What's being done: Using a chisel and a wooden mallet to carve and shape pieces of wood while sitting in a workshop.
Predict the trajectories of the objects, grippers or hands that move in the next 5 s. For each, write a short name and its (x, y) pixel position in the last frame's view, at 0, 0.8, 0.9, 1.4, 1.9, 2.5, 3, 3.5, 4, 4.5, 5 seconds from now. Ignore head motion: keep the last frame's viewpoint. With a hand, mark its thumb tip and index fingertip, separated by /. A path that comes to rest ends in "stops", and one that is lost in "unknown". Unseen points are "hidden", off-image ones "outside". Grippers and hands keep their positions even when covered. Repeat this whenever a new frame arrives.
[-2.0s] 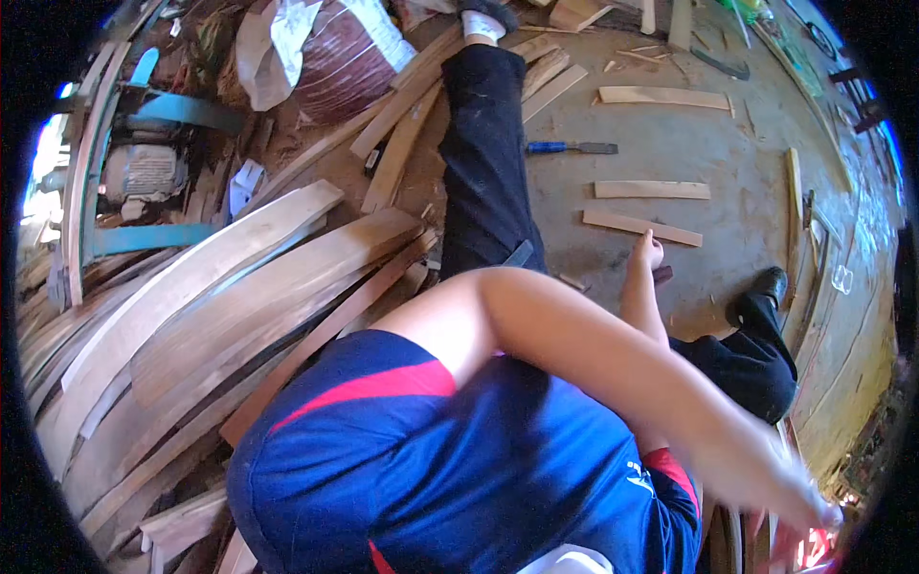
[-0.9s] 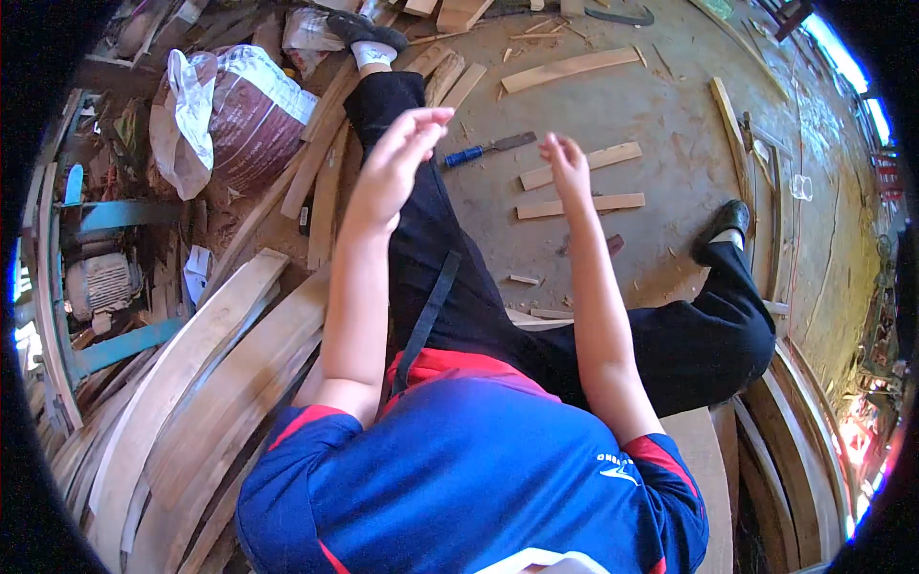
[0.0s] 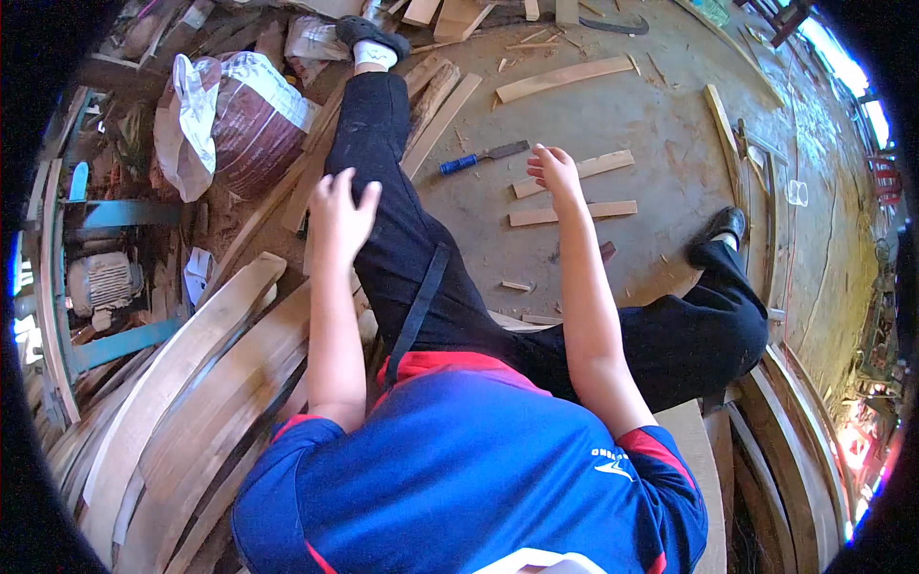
left hand: (375, 184)/(349, 168) (261, 157)/(266, 158) (274, 147)/(269, 146) (492, 116)/(481, 119) (431, 182)/(419, 168) (416, 181)/(392, 176) (430, 78)/(417, 71) (351, 116)/(353, 145) (335, 86)/(331, 97) (341, 107)/(338, 116) (399, 72)/(385, 75)
right hand: (535, 147)/(533, 152) (491, 157)/(492, 165) (504, 157)/(503, 164) (557, 217)/(577, 210) (550, 220)/(575, 206) (548, 220)/(576, 207) (551, 213)/(581, 205) (405, 175)/(424, 174) (409, 144)/(418, 143) (418, 137)/(430, 139) (481, 192)/(488, 193)

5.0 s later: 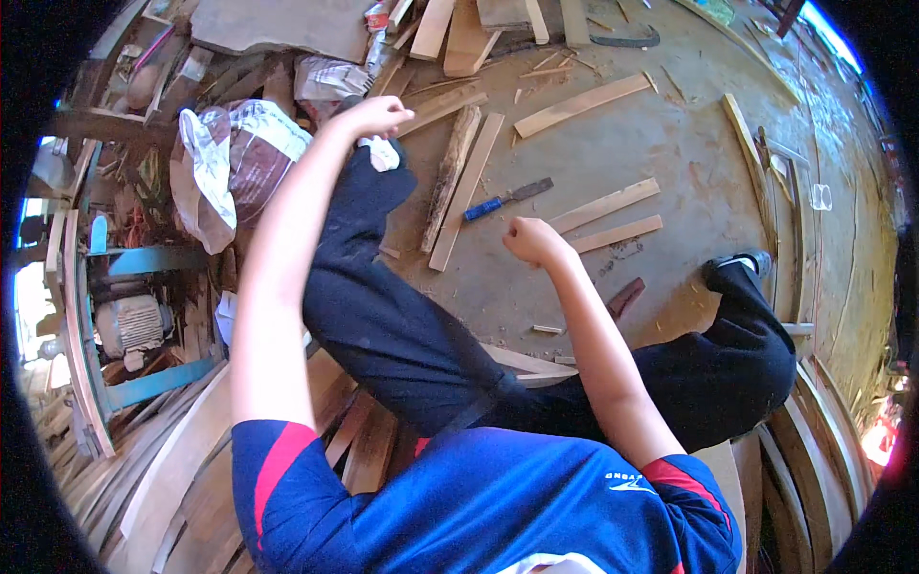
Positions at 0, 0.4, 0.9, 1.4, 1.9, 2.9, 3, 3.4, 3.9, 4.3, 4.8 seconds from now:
blue-handled chisel: (507, 198) (507, 198) (507, 198) (507, 198) (523, 199) (586, 209) (586, 209) (584, 210) (564, 229) (571, 231) (567, 218)
left hand: (411, 117)/(398, 120) (448, 211)/(422, 197) (444, 213)/(422, 206) (455, 209)/(442, 200) (489, 231)/(479, 215) (548, 223)/(544, 210) (548, 223)/(544, 210) (539, 231)/(531, 214) (530, 247)/(523, 255) (529, 253)/(525, 266) (532, 244)/(523, 240)
right hand: (507, 240)/(514, 239) (558, 216)/(564, 220) (598, 247)/(602, 264) (586, 246)/(586, 259) (586, 243)/(577, 253) (578, 232)/(591, 213) (572, 237)/(584, 217) (572, 241)/(583, 218) (571, 226)/(571, 204) (574, 232)/(579, 213) (580, 226)/(588, 210)

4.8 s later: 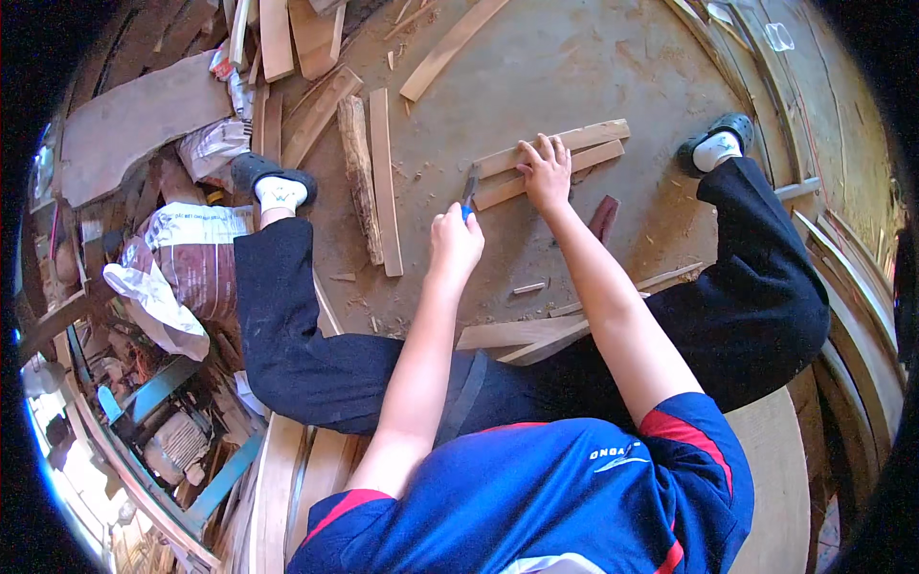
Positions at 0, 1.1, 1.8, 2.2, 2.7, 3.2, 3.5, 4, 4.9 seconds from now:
blue-handled chisel: (468, 201) (475, 188) (461, 191) (473, 189) (479, 191) (480, 191) (481, 192) (486, 190) (484, 183)
left hand: (470, 214)/(460, 213) (484, 202)/(476, 211) (465, 201)/(457, 200) (480, 207)/(472, 208) (491, 216)/(476, 205) (493, 217)/(477, 205) (496, 220)/(477, 204) (500, 219)/(480, 203) (499, 206)/(490, 200)
right hand: (521, 162)/(522, 142) (521, 165)/(522, 142) (519, 163)/(519, 140) (520, 162)/(519, 140) (520, 164)/(520, 140) (520, 164)/(521, 141) (521, 163)/(521, 140) (521, 163)/(520, 141) (513, 157)/(520, 172)

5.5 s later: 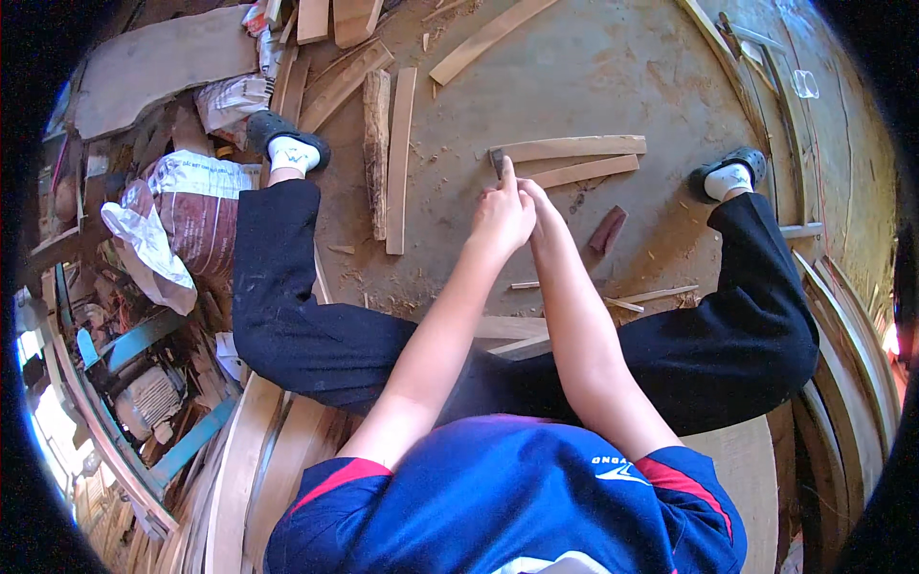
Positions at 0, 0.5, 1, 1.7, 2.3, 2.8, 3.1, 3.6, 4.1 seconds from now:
long thin wooden slat: (398, 161) (398, 161) (398, 161) (398, 161) (398, 161) (400, 158) (408, 126) (482, 192) (484, 198)
left hand: (521, 193)/(503, 174) (509, 202)/(485, 174) (511, 201)/(485, 172) (510, 200)/(504, 173) (412, 201)/(387, 193) (405, 196)/(391, 189) (390, 219)/(387, 228) (435, 264)/(415, 266) (432, 267)/(415, 265)
right hand: (512, 168)/(500, 182) (493, 169)/(485, 181) (496, 165)/(487, 176) (496, 164)/(487, 175) (495, 159)/(497, 167) (497, 151)/(501, 151) (492, 151)/(497, 150) (500, 147)/(504, 152) (494, 148)/(495, 150)

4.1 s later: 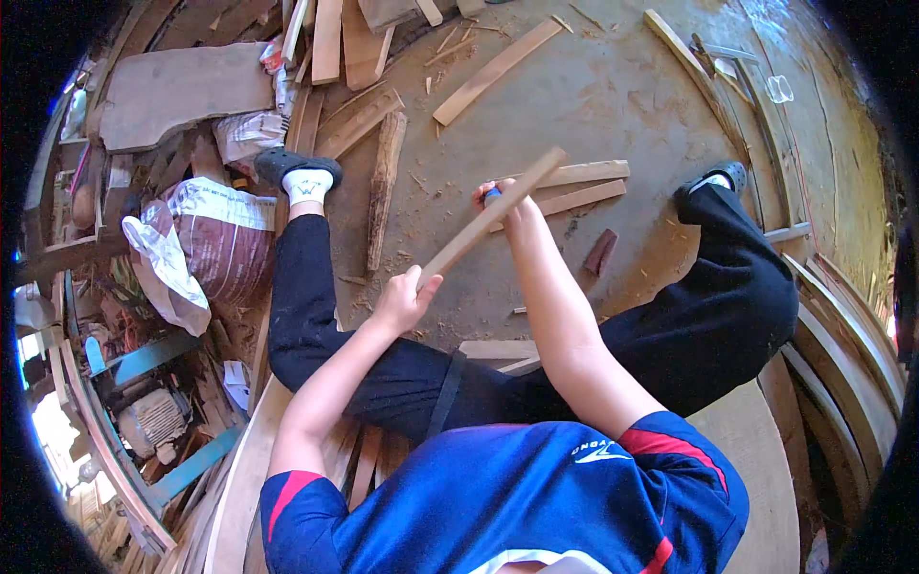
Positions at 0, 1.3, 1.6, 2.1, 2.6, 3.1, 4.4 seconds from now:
blue-handled chisel: (491, 195) (497, 204) (496, 202) (485, 196) hidden hidden (491, 232)
thick rough wooden club: (383, 189) (383, 189) (389, 190) (474, 232) (469, 232) (449, 224) (428, 198)
long thin wooden slat: (484, 221) (430, 199) stops
left hand: (440, 287)/(423, 288) (393, 212)/(359, 195) (398, 213)/(385, 214) (423, 298)/(406, 271) (417, 300)/(396, 274) (414, 296)/(392, 277) (407, 285)/(390, 276)
right hand: (492, 183)/(493, 184) (493, 189)/(493, 188) (492, 187)/(493, 186) (479, 183)/(483, 192) (479, 167)/(475, 174) (469, 167)/(457, 162) (494, 215)/(490, 227)

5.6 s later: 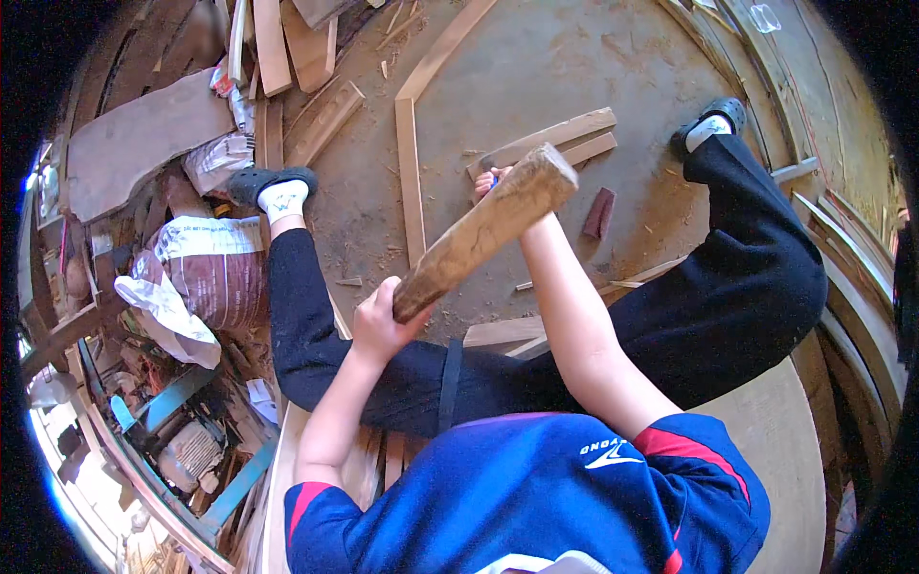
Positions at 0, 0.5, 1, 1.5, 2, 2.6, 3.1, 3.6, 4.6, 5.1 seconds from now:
blue-handled chisel: (492, 179) (537, 144) (620, 84) (612, 109) (530, 127) (489, 185) (489, 184) (503, 189) (467, 152) (468, 154)
thick rough wooden club: (484, 232) (461, 230) (414, 223) (403, 220) (395, 228) (394, 216) (394, 217) (396, 223) (389, 222) (388, 221)
left hand: (429, 302)/(401, 276) (418, 307)/(390, 278) (419, 244)/(415, 246) (412, 236)/(413, 239) (402, 246)/(403, 247) (400, 251)/(399, 252) stops
right hand: (475, 166)/(470, 170) (490, 169)/(490, 177) (622, 49)/(617, 63) (617, 59)/(617, 82) (523, 93)/(515, 100) (487, 164)/(481, 172) (494, 157)/(488, 163) (508, 166)/(505, 169) (464, 136)/(464, 143) (463, 138)/(465, 143)

